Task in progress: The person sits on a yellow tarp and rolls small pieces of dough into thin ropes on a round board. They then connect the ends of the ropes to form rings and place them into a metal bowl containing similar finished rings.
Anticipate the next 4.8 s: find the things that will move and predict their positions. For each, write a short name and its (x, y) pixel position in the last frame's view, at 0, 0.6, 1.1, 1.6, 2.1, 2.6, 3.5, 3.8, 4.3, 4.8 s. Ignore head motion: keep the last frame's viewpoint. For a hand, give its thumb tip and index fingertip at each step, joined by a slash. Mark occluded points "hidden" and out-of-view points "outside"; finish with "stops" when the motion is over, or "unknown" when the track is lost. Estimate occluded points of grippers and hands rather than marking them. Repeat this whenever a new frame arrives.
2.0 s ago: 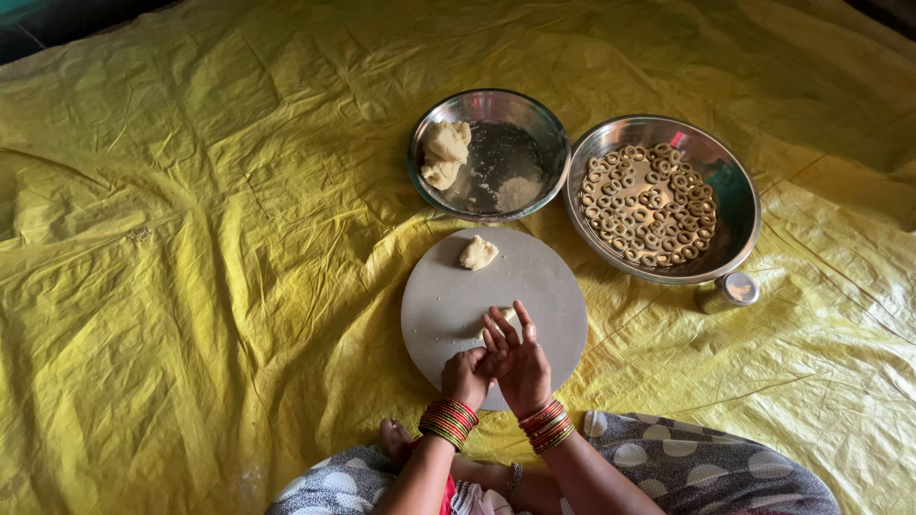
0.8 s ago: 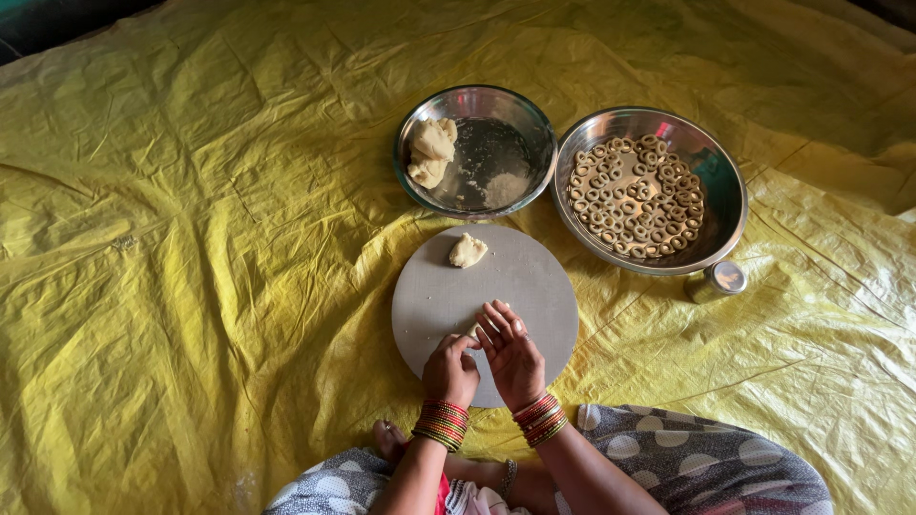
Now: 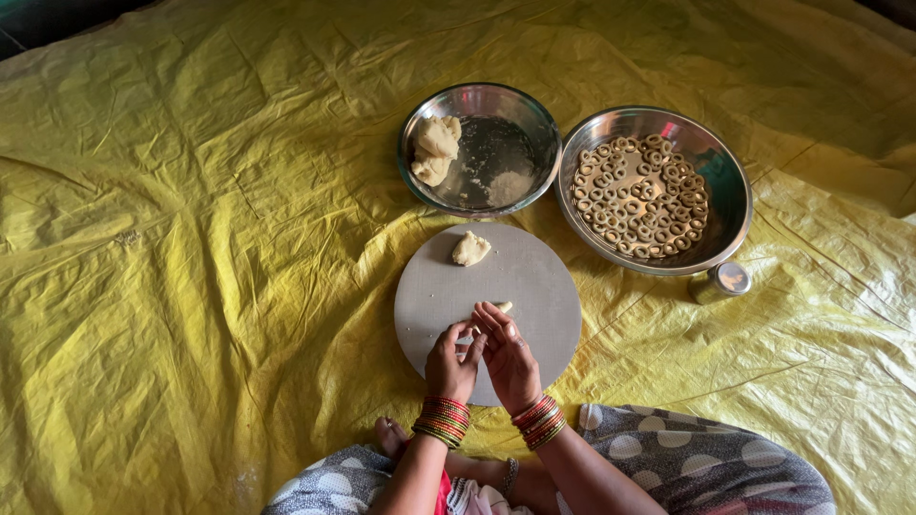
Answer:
dough rope: (499, 310) (499, 310) (499, 310) (499, 310) (492, 327) (501, 348) (480, 343) (483, 347) (489, 353) (495, 359)
left hand: (486, 335)/(472, 322) (483, 342)/(469, 335) (458, 340)/(466, 335) (466, 330)/(469, 331) (474, 371)/(436, 317) (462, 355)/(452, 330) (358, 310)/(344, 295) (371, 317)/(360, 304) (397, 309)/(389, 297) (400, 310)/(387, 296)
right hand: (512, 327)/(486, 304) (509, 330)/(497, 310) (496, 333)/(491, 325) (496, 340)/(494, 313) (498, 339)/(497, 307) (501, 351)/(516, 333) (502, 350)/(489, 327) (457, 376)/(435, 367) (465, 378)/(493, 338) (452, 334)/(495, 292)

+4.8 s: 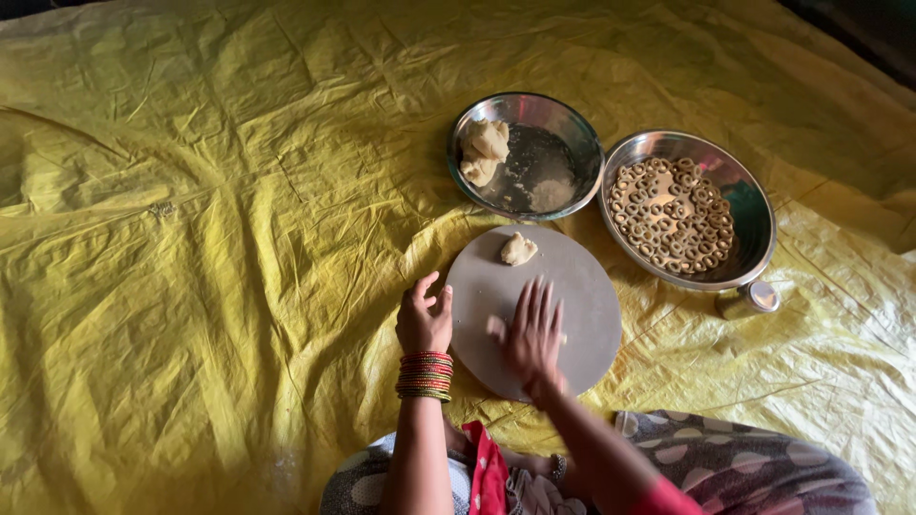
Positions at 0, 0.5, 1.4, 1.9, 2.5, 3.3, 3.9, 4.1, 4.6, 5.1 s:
dough rope: (541, 336) (529, 329) (513, 334) (532, 316) (528, 324) (536, 328) (523, 340) (520, 347) (517, 353) (559, 317)
left hand: (449, 287)/(434, 274) (448, 283)/(432, 274) (456, 282)/(437, 273) (461, 283)/(441, 276) (462, 282)/(441, 276) (466, 287)/(441, 275) (466, 288)/(441, 276) stops
right hand: (489, 316)/(532, 279) (507, 303)/(555, 262) (498, 326)/(546, 283) (528, 272)/(571, 243) (519, 293)/(566, 261) (525, 307)/(581, 271) (526, 340)/(560, 295) (524, 335)/(557, 292) (515, 339)/(550, 298) (578, 266)/(620, 237)

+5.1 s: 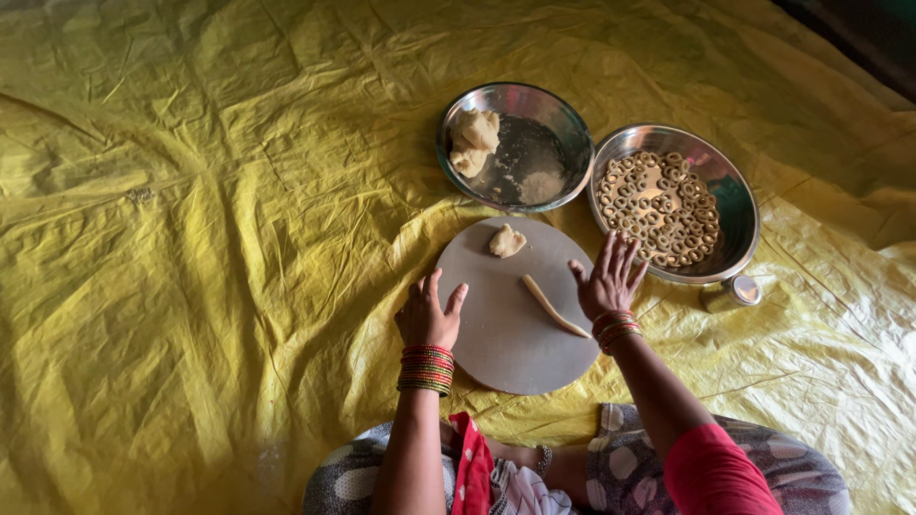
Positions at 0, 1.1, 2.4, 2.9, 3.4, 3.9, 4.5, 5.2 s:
dough rope: (552, 310) (548, 304) (522, 326) (534, 324) (528, 324) (540, 327) (532, 325) (540, 345)
short dough strip: hidden hidden hidden (495, 356) (482, 325) (518, 223) (510, 233) (510, 233)
left hand: (465, 286)/(435, 269) (469, 291)/(439, 274) (510, 328)/(508, 319) (504, 339)/(505, 336) (487, 300)/(484, 295) (496, 277)/(473, 257) (464, 268)/(458, 259) (463, 270)/(446, 257)
right hand: (572, 260)/(615, 232) (553, 281)/(594, 252) (521, 335)/(514, 332) (528, 327)/(528, 323) (516, 331)/(517, 317) (529, 247)/(523, 224) (530, 316)/(533, 287) (512, 285)/(548, 246)

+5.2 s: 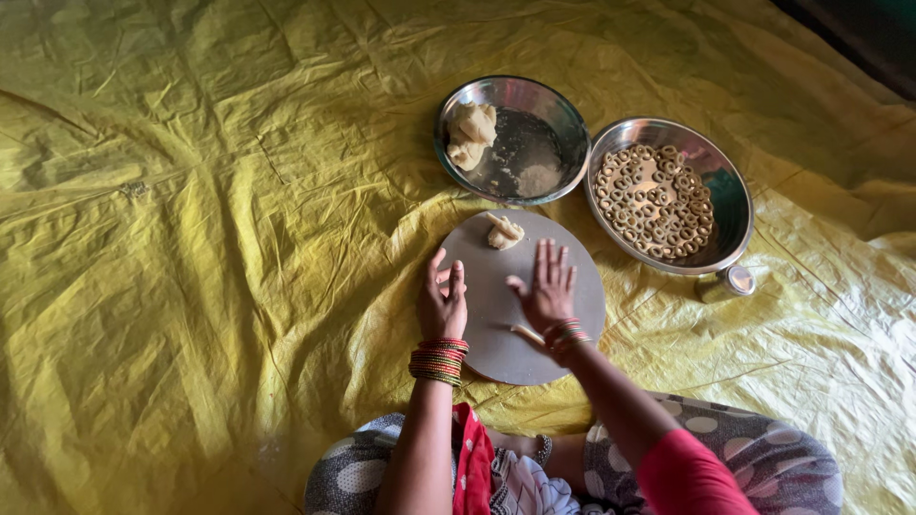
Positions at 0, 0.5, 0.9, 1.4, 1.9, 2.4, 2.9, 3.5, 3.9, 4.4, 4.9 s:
dough rope: (534, 338) (543, 321) (550, 308) (558, 293) (550, 287) (527, 327) (524, 311) (536, 305) (527, 300) stops
left hand: (458, 263)/(440, 250) (456, 262)/(423, 245) (448, 265)/(416, 253) (446, 262)/(417, 250) (448, 263)/(411, 251) (452, 262)/(420, 248) (456, 267)/(421, 250) stops
right hand: (506, 277)/(542, 239) (509, 274)/(547, 238) (474, 327)/(507, 280) (561, 304)/(567, 288) (555, 289)/(556, 288) (554, 300)/(567, 280) (508, 307)/(537, 262) (521, 287)/(559, 247) (510, 293)/(546, 250) stops

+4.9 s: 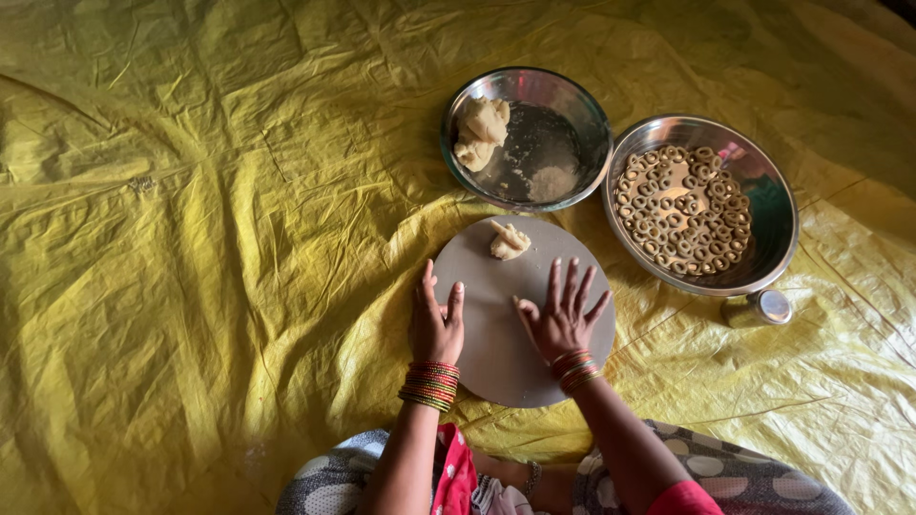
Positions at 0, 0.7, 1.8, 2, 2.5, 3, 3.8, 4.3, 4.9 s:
dough rope: (525, 318) (542, 319) (557, 344) (560, 349) (558, 356) (561, 355) (567, 338) stops
left hand: (458, 285)/(426, 260) (461, 287)/(430, 262) (468, 283)/(441, 257) (468, 283)/(442, 258) (469, 287)/(442, 261) stops
right hand: (514, 303)/(555, 261) (559, 292)/(583, 287) (498, 307)/(522, 262) (535, 288)/(572, 247) (531, 288)/(567, 249) (532, 291)/(567, 250) (571, 273)/(616, 241) (557, 284)/(598, 250) (537, 297)/(573, 259)

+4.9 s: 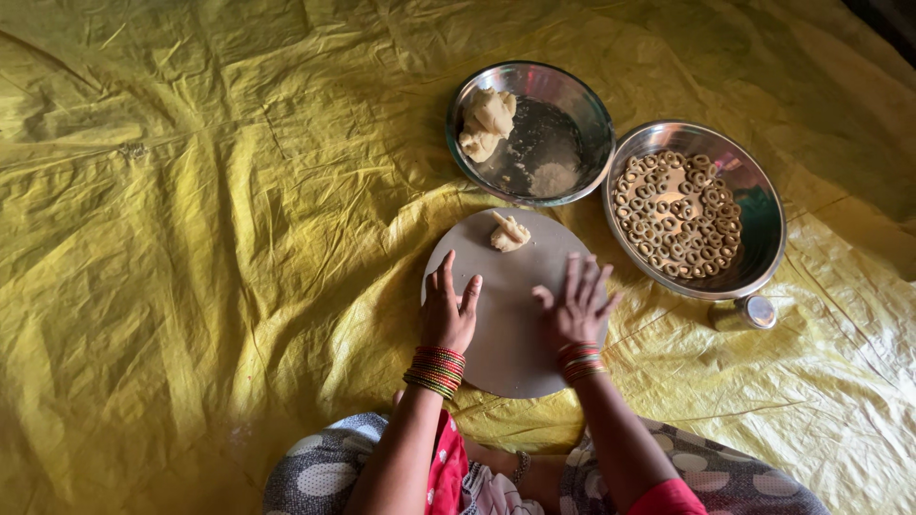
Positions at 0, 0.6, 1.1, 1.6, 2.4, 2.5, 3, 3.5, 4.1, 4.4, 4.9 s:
dough rope: (563, 328) (560, 326) (555, 370) (559, 350) (565, 318) (574, 326) hidden hidden (588, 296) (583, 294) (557, 300)
right hand: (535, 288)/(574, 253) (558, 279)/(598, 252) (487, 335)/(532, 300) (476, 346)/(516, 300) (551, 290)/(605, 262) (590, 269)/(635, 257) (506, 324)/(554, 291) (490, 324)/(541, 287) (574, 294)/(593, 286) (588, 293)/(587, 292) (551, 297)/(550, 291)

